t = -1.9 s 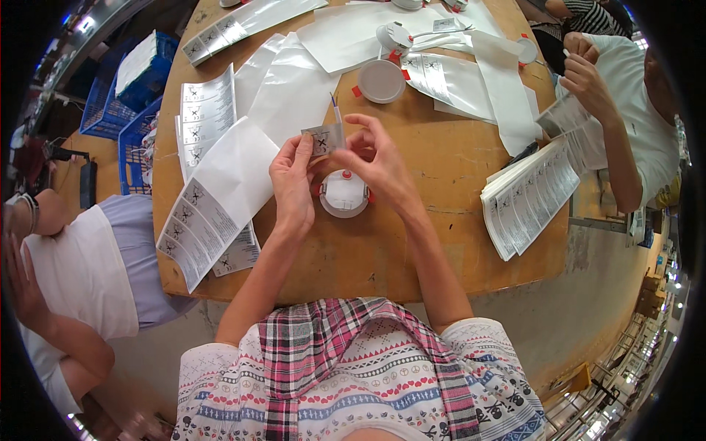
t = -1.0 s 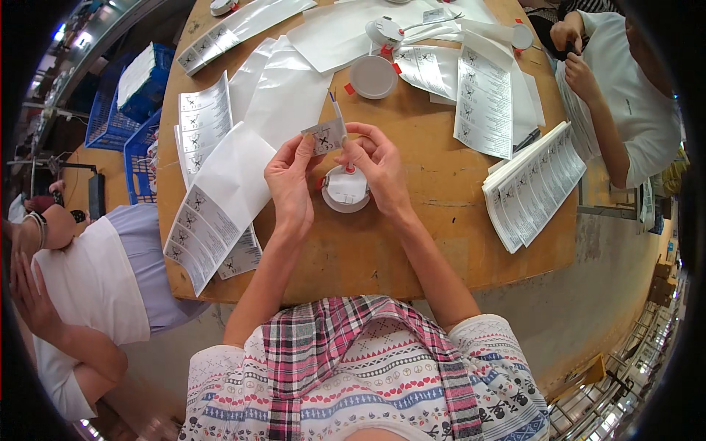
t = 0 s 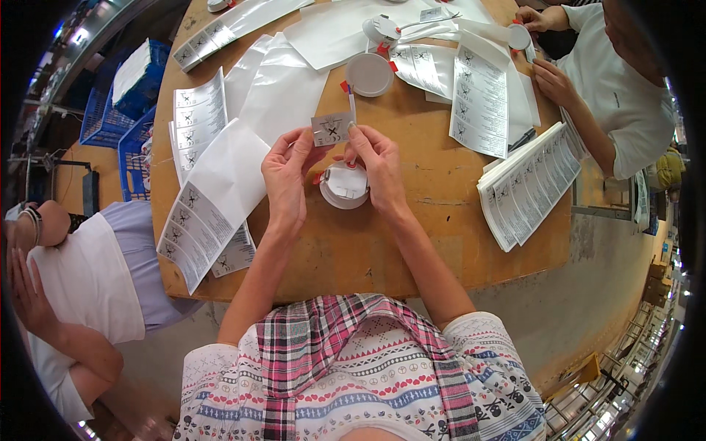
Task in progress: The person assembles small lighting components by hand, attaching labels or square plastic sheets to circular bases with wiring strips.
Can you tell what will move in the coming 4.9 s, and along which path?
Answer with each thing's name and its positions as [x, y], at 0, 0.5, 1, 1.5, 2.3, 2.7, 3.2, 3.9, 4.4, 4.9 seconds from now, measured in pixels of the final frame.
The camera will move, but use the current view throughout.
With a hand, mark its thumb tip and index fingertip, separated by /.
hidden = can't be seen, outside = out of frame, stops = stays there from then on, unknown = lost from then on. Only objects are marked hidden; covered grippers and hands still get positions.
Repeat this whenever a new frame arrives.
silver printed label: [331, 128] [328, 131] [329, 132] [330, 131] [332, 132] [330, 131] [328, 131] [324, 137] [311, 143] [308, 146]
left hand: [308, 134]/[313, 130] [306, 135]/[313, 134] [313, 139]/[319, 134] [310, 133]/[320, 131] [323, 128]/[326, 131] [322, 126]/[331, 126] [317, 126]/[329, 121] [322, 126]/[319, 125] [324, 130]/[325, 126] [321, 138]/[321, 137]
right hand: [355, 129]/[338, 140] [355, 128]/[340, 146] [356, 129]/[341, 145] [357, 129]/[343, 146] [353, 133]/[346, 128] [350, 134]/[348, 128] [347, 136]/[347, 129] [365, 124]/[347, 123] [323, 159]/[326, 125] [329, 158]/[333, 129]

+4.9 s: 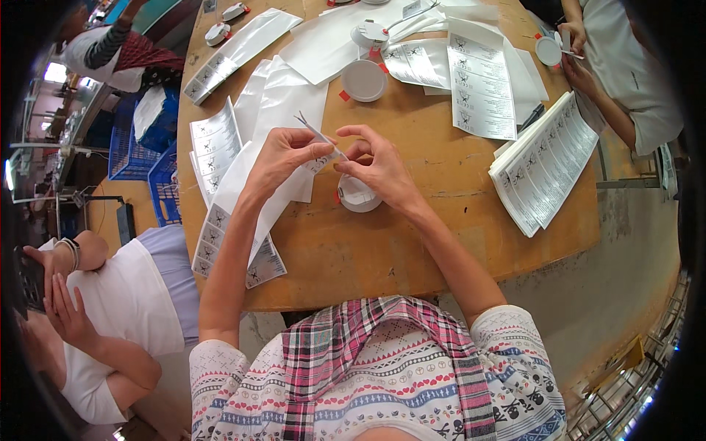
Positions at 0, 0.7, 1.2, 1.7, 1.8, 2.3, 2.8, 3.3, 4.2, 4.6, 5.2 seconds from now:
silver printed label: [320, 158] [323, 158] [320, 154] [326, 153] [327, 152] [328, 154] [330, 154] [330, 150] [336, 145] [335, 147] [325, 137]
left hand: [330, 148]/[331, 147] [332, 149]/[332, 149] [325, 121]/[329, 133] [335, 139]/[335, 142] [335, 147]/[335, 149] [339, 151]/[338, 151] [338, 140]/[341, 145] [337, 137]/[340, 145] [340, 152]/[343, 153] [327, 149]/[338, 151] [308, 140]/[327, 135]
right hand: [340, 166]/[341, 138] [349, 158]/[347, 136] [347, 161]/[347, 140] [348, 159]/[350, 136] [349, 159]/[352, 135] [343, 154]/[347, 149] [349, 153]/[351, 156] [344, 155]/[348, 158] [345, 135]/[345, 133] [343, 136]/[343, 132] [329, 155]/[328, 135]

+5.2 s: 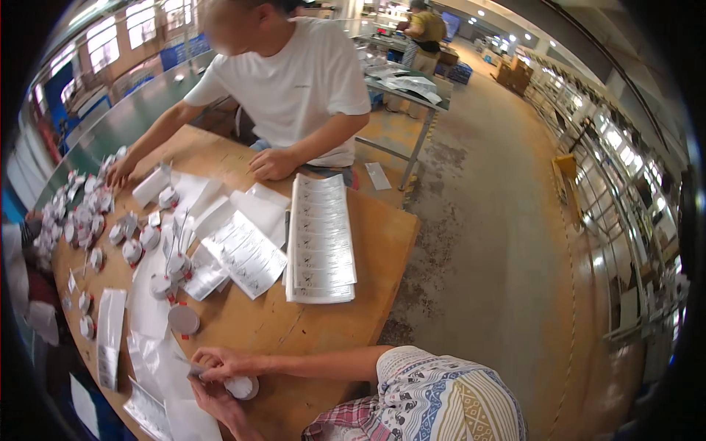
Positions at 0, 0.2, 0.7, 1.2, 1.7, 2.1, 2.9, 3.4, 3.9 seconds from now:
left hand: [190, 380]/[197, 367] [192, 386]/[197, 372] [195, 381]/[201, 376] [194, 381]/[201, 375] [192, 379]/[201, 375] [186, 382]/[193, 373] [191, 378]/[183, 372] [206, 373]/[201, 367] [202, 374]/[192, 365]
right hand: [205, 380]/[196, 367] [208, 376]/[196, 365] [204, 362]/[205, 368] [206, 351]/[213, 366] [204, 353]/[209, 365] [204, 352]/[209, 364] [202, 351]/[205, 364] [223, 359]/[213, 353] [224, 366]/[218, 366]

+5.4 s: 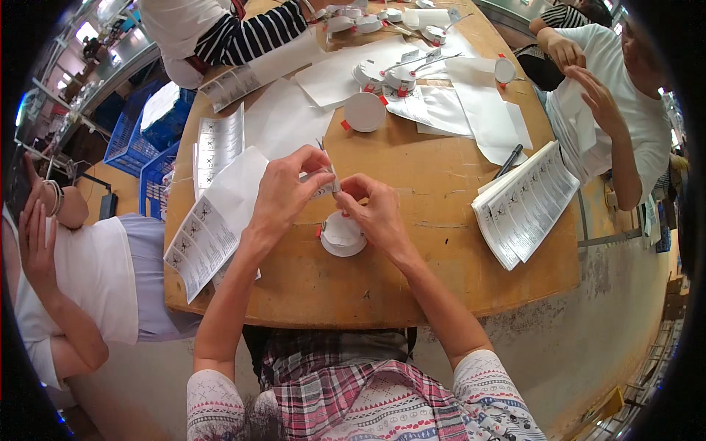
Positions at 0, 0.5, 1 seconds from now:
right hand: [340, 195]/[340, 194] [342, 198]/[340, 189] [335, 149]/[333, 147]

